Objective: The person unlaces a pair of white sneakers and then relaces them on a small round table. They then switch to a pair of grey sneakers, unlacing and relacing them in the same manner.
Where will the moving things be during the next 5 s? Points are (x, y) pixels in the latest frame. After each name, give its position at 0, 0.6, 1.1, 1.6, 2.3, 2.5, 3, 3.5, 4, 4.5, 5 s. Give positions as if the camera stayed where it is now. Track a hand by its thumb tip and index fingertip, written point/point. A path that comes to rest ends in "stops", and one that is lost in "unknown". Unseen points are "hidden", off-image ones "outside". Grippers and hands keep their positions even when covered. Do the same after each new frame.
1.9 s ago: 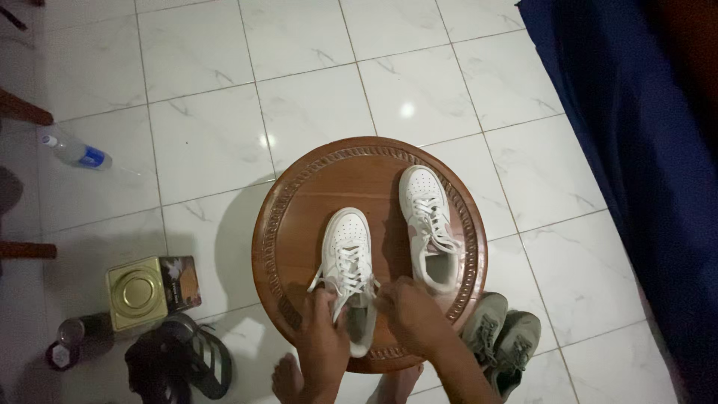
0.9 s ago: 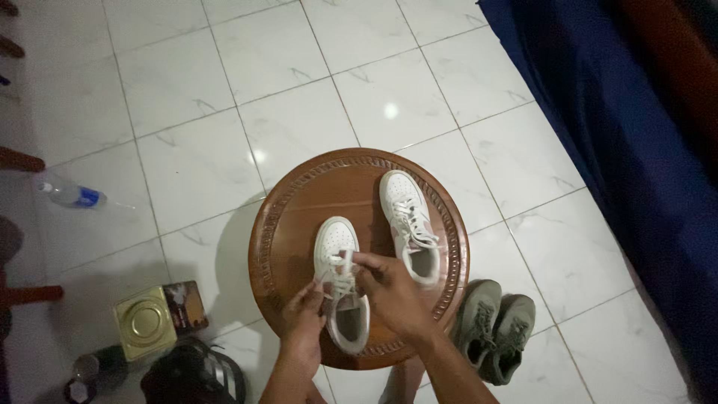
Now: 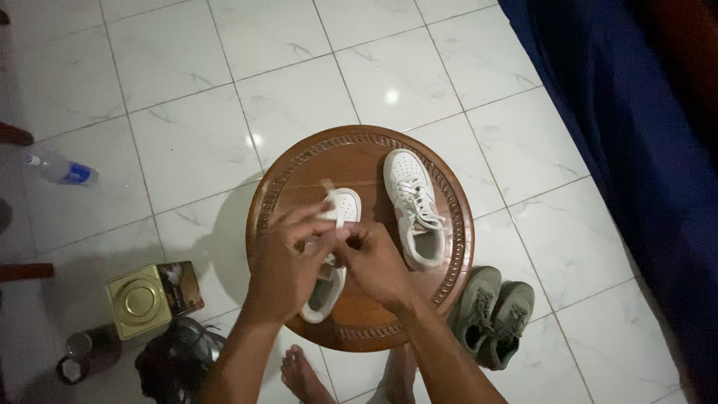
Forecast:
white sneaker: (329, 258) (346, 269) (350, 270) (350, 269) (351, 264) (351, 266) (352, 270) (348, 282) stops
left hand: (342, 233)/(336, 229) (318, 230)/(347, 244) (328, 254)/(345, 266) (328, 245)/(342, 250) (289, 300)/(302, 307) (335, 278)/(341, 286) (352, 273)/(362, 288) (323, 274)/(330, 281) (322, 291)/(329, 287) (336, 301)/(335, 294) (331, 300)/(332, 309)
right hand: (327, 238)/(316, 242) (345, 246)/(346, 259) (349, 262)/(344, 256) (353, 249)/(347, 243) (420, 247)/(438, 228) (374, 279)/(369, 260) (372, 289)/(375, 277) (367, 287)/(372, 288) (382, 284)/(381, 282) (377, 292)/(381, 286) (377, 291)/(385, 304)

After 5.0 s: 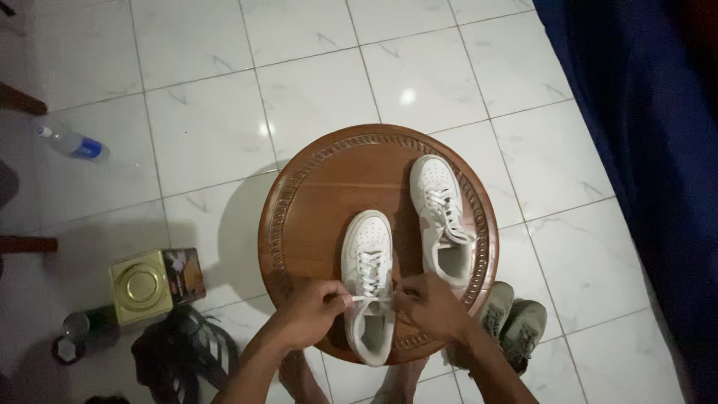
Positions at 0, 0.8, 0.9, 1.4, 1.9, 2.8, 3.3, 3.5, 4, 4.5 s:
left hand: (350, 302)/(349, 310) (362, 285)/(372, 284) (363, 285)/(370, 285) (367, 284)/(372, 281) (368, 282)/(369, 281) (366, 286)/(365, 286) (357, 285)/(352, 266) (360, 284)/(349, 259) (358, 281)/(360, 269) (361, 281)/(365, 287)
right hand: (398, 297)/(404, 311) (390, 282)/(379, 291) (388, 282)/(378, 288) (385, 284)/(374, 282) (381, 282)/(378, 276) (373, 285)/(370, 285) (370, 286)/(369, 287) (372, 290)/(369, 286) (373, 298)/(369, 278) (380, 288)/(379, 286)

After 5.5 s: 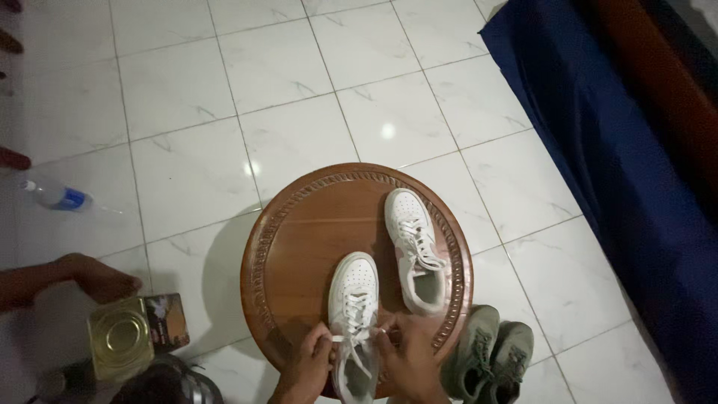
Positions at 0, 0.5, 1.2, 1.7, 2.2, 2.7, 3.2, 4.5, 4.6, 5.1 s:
white sneaker: (355, 327) (358, 330) (340, 262) (345, 265) (338, 265) (336, 265) (337, 266) hidden hidden hidden
white sneaker: (415, 250) (421, 253) (390, 252) (393, 262) (385, 265) (382, 266) (382, 266) hidden hidden hidden
grey striped sneaker: (140, 391) (140, 391) (140, 391) (140, 391) (140, 391) (140, 391) (140, 391) (140, 391) (140, 391) (252, 183)
grey striped sneaker: (190, 383) (190, 383) (190, 383) (190, 383) (190, 383) (190, 383) (190, 383) (190, 383) (190, 383) (321, 192)
left hand: (326, 336)/(332, 348) (329, 373)/(324, 367) (354, 335)/(349, 309) (354, 342)/(355, 318) (346, 343)/(343, 323) (347, 339)/(344, 323) (346, 339)/(344, 322) (351, 281)/(351, 259) (312, 256)/(310, 239) (309, 163)/(274, 153)
right hand: (377, 332)/(384, 337) (415, 328)/(419, 305) (383, 317)/(391, 303) (371, 333)/(383, 309) (369, 331)/(376, 308) (362, 335)/(374, 309) (363, 329)/(371, 299) (381, 305)/(385, 285) (335, 282)/(334, 266) (316, 199)/(320, 163)

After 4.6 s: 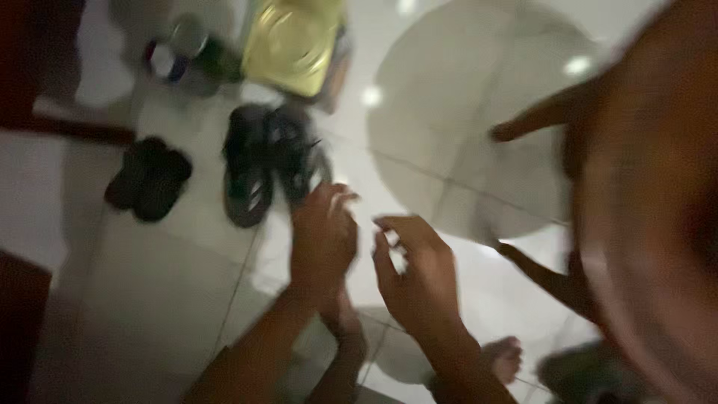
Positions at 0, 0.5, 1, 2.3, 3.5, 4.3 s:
white sneaker: hidden hidden hidden (490, 233) (503, 250) (491, 243)
grey striped sneaker: (248, 165) (297, 130) (303, 167) (329, 221) (347, 234) (339, 232)
grey striped sneaker: (301, 157) (366, 149) (364, 190) (386, 217) (397, 244) (390, 242)
left hand: (352, 212)/(352, 194) (357, 117)/(322, 105) (336, 164)/(323, 162) (341, 263)/(358, 260) (408, 331)/(387, 311) (404, 330)/(387, 307)
right hand: (377, 237)/(377, 221) (361, 154)/(370, 116) (346, 224)/(350, 202) (450, 321)/(463, 291) (443, 314)/(452, 295) (434, 322)/(442, 289)

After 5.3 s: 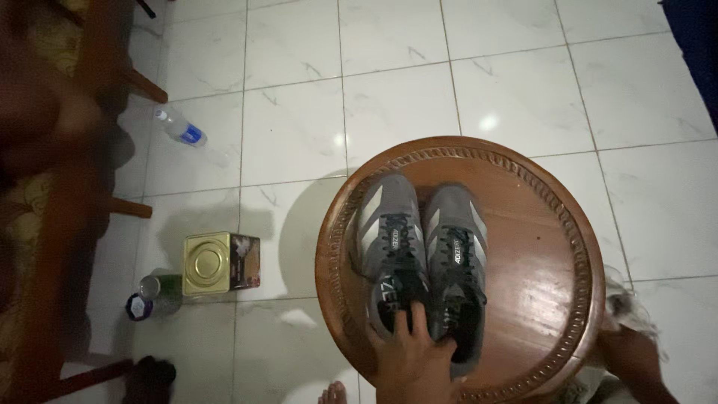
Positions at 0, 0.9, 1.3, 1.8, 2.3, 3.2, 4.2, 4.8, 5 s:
grey striped sneaker: (392, 258) (355, 268) (369, 276) (368, 284) (368, 273) (357, 280) (366, 280) stops
grey striped sneaker: (455, 275) (412, 283) (428, 287) (431, 287) (429, 280) (428, 274) (432, 274) (429, 288) (426, 293)
left hand: (460, 386)/(445, 358) (402, 386)/(394, 344) (372, 365)/(392, 317) (388, 362)/(378, 321) (390, 347)/(375, 331) (408, 311)/(399, 303) (412, 305)/(400, 287) (415, 323)/(399, 312) (414, 329)/(396, 319)
right hand: (589, 335)/(603, 337) (446, 334)/(455, 308) (451, 317)/(458, 285) (454, 318)/(463, 280) (441, 310)/(447, 301) (444, 301)/(459, 304) (432, 272)/(424, 255) (414, 283)/(412, 281) (413, 278)/(412, 273)

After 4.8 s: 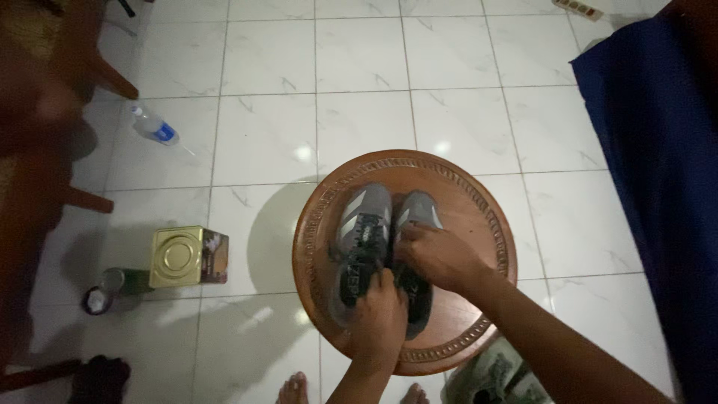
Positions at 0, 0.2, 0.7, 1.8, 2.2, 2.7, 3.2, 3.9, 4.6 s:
grey striped sneaker: (415, 261) (412, 266) (416, 270) (425, 279) (413, 275) (421, 288) stops
left hand: (402, 291)/(388, 282) (400, 297)/(385, 289) (409, 298)/(392, 272) (408, 286)/(399, 271) (402, 294)/(390, 275) (410, 288)/(398, 273) (412, 289)/(399, 283) (411, 292)/(398, 289) (417, 296)/(420, 282)
right hand: (404, 255)/(401, 255) (403, 253)/(401, 251) (402, 260)/(396, 250) (420, 207)/(423, 193) (425, 198)/(427, 190) (421, 252)/(405, 243) (417, 254)/(413, 251) (415, 250)/(414, 240) (446, 288)/(450, 277)

